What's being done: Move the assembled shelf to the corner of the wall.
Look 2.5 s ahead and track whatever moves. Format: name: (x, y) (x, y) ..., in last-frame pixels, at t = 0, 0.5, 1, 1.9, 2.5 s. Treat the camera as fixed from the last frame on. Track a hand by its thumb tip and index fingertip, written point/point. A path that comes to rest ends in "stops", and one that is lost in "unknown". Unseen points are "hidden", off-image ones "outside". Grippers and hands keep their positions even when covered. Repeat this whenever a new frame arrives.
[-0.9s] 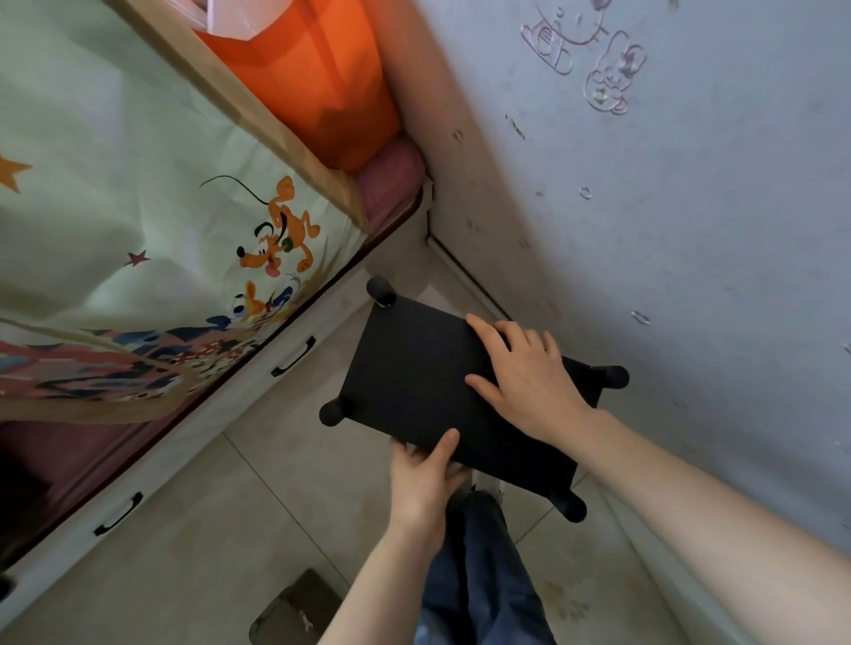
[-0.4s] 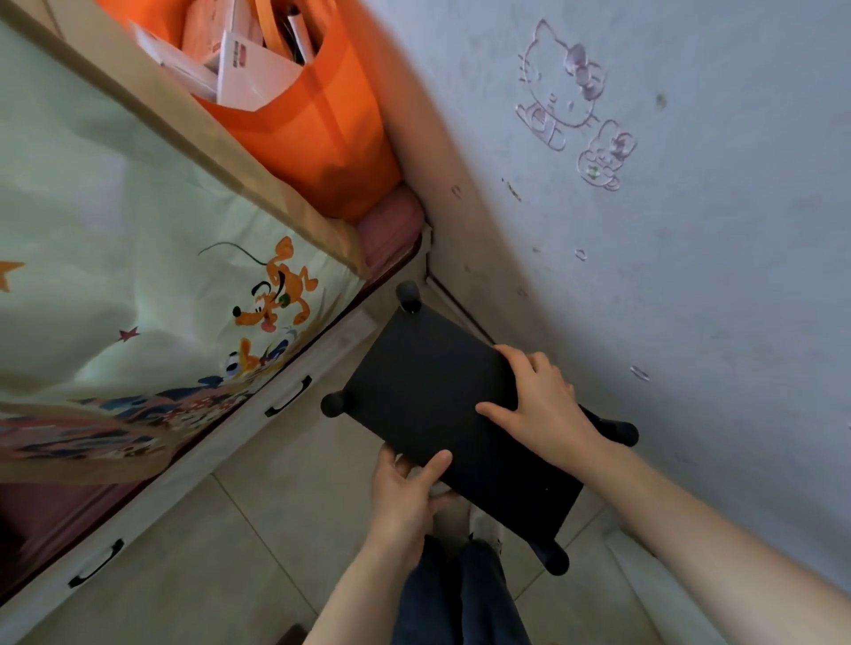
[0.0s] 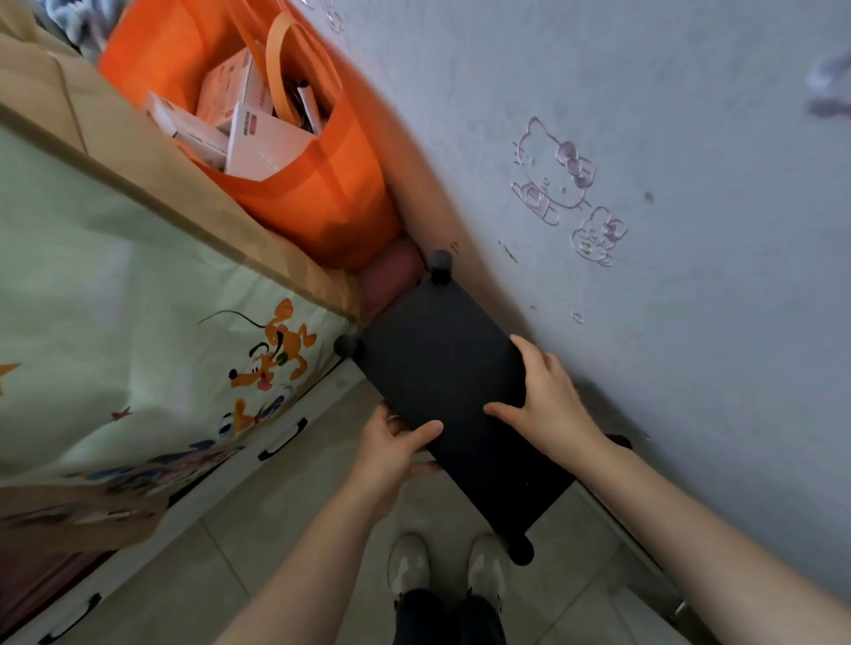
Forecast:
black plastic shelf: (465, 392) (455, 358) (454, 362) (464, 356) (461, 355)
left hand: (439, 424)/(416, 394) (428, 388)/(408, 361) (427, 386)/(405, 365) (434, 385)/(414, 357) (432, 385)/(423, 373)
right hand: (483, 406)/(513, 332) (474, 369)/(498, 299) (564, 422)/(566, 381) (570, 389)/(572, 400) (570, 392)/(574, 395)

